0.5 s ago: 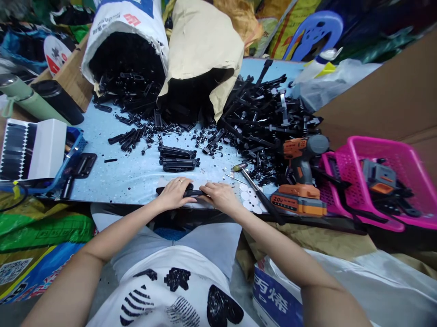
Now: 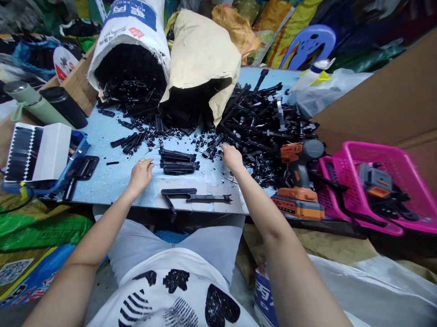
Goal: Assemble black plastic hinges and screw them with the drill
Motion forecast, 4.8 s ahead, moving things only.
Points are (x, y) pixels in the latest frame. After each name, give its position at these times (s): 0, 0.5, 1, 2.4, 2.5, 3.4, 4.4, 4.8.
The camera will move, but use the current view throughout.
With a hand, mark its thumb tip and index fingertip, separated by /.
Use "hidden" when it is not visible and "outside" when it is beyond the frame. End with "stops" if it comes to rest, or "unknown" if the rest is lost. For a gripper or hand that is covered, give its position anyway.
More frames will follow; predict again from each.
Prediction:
black plastic hinge body: (179, 192) (180, 192) (180, 192) (196, 270) (203, 254) (174, 170) stops
black plastic hinge body: hidden hidden hidden hidden hidden (187, 130) (192, 189) (191, 188)
long black forked hinge arm: (209, 198) (209, 198) (209, 198) (212, 265) (221, 259) hidden hidden hidden
short black hinge link: hidden hidden hidden hidden hidden (116, 146) (178, 182) (182, 183)
left hand: (151, 166)/(153, 163) (163, 191)/(166, 192) (166, 200)/(169, 191) (178, 269)/(197, 253) (188, 262)/(204, 230) (126, 149)/(123, 148) (181, 183)/(183, 173) (181, 186)/(183, 172)
right hand: (224, 153)/(220, 149) (213, 171)/(208, 165) (200, 189)/(197, 193) (214, 249)/(187, 235) (211, 224)/(193, 202) (193, 138)/(196, 133) (189, 181)/(186, 170) (187, 188)/(186, 171)

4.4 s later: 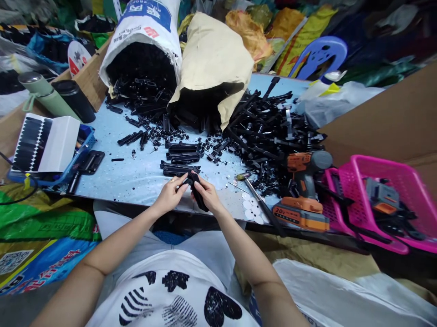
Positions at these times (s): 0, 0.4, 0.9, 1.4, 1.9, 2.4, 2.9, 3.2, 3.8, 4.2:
black plastic hinge body: (197, 191) (197, 190) (192, 191) (183, 198) (178, 194) (175, 192) (171, 194) (172, 195) (182, 192) (182, 192)
long black forked hinge arm: hidden hidden hidden hidden (222, 140) (204, 205) (202, 199) (202, 199) (208, 200) (208, 200)
short black hinge link: (184, 183) (188, 184) hidden hidden hidden hidden hidden hidden (173, 200) (173, 200)
left hand: (187, 185)/(189, 174) (187, 188)/(190, 173) (185, 182)/(192, 174) (177, 194)/(180, 180) (179, 195)/(187, 190) (194, 211)/(192, 193) (192, 206)/(188, 193) (194, 208)/(189, 194) (145, 150)/(143, 152) (162, 183)/(166, 181)
right hand: (195, 183)/(192, 171) (193, 190)/(192, 172) (189, 191)/(193, 174) (213, 157)/(209, 149) (225, 147)/(222, 140) (200, 210)/(206, 206) (199, 204)/(204, 199) (200, 203)/(205, 197) (220, 153)/(223, 154) (223, 160)/(223, 157)

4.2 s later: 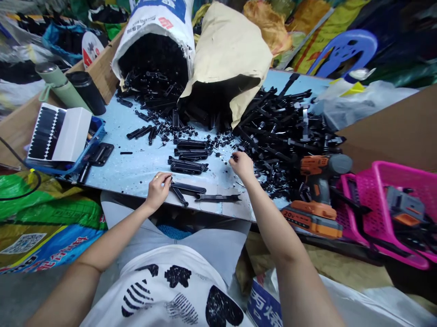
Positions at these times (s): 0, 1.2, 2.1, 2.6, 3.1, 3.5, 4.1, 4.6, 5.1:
black plastic hinge body: (189, 188) (189, 187) (215, 249) (190, 172) stops
black plastic hinge body: hidden hidden hidden hidden (212, 152) (204, 200) (201, 188) (197, 187) (195, 192)
long black forked hinge arm: (218, 197) (218, 197) (234, 255) hidden hidden hidden hidden hidden hidden
short black hinge link: hidden hidden hidden hidden (132, 130) (186, 184) (186, 183) (190, 183) hidden
left hand: (170, 178)/(173, 176) (177, 192)/(180, 182) (200, 269)/(222, 231) (197, 179)/(197, 166) (132, 127)/(128, 129) (188, 189)/(191, 185) (187, 187)/(189, 178) (190, 186)/(194, 176) (192, 184)/(197, 179)
right hand: (232, 159)/(232, 156) (206, 190)/(204, 194) (224, 220)/(211, 202) (210, 125)/(215, 122) (220, 159)/(218, 153) (203, 202)/(202, 189) (199, 184)/(195, 173) (197, 189)/(194, 174) (195, 194)/(198, 178)

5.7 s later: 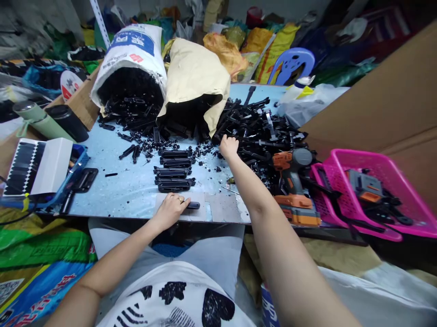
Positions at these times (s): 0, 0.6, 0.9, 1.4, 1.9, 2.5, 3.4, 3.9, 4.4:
black plastic hinge body: (184, 205) (173, 203) (172, 203) (172, 204) (174, 204) stops
long black forked hinge arm: hidden (197, 215) (199, 212) (200, 206) (202, 205) (205, 203) (200, 204) stops
left hand: (180, 204)/(189, 199) (186, 206)/(190, 200) (193, 221)/(189, 200) (194, 214)/(189, 201) (185, 202)/(190, 199) (185, 223)/(178, 200) (149, 161)/(147, 155) (148, 160)/(150, 158) (145, 187)/(144, 184)
right hand: (221, 143)/(226, 138) (200, 220)/(205, 215) (198, 216)/(203, 212) (199, 210)/(203, 206) (196, 206)/(195, 200) (189, 199)/(189, 201) unknown

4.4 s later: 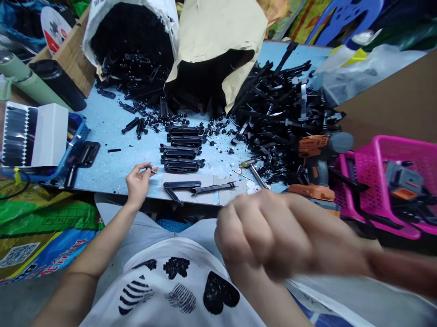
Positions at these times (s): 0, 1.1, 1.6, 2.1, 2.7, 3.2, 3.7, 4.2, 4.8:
long black forked hinge arm: (214, 188) (214, 188) (214, 188) (214, 188) (214, 188) (214, 188) (210, 190) (207, 189) (207, 197)
left hand: (151, 168)/(150, 164) (160, 186)/(164, 180) unknown

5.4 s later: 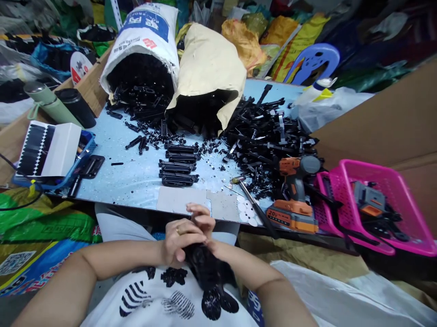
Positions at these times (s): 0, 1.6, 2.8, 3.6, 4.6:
orange and grey cordless drill: (296, 191) hidden (171, 147) (156, 167) hidden
left hand: (184, 267)/(207, 244) (202, 173)/(192, 158) (193, 193)/(183, 173) (192, 193)/(183, 174) (179, 202)/(177, 182)

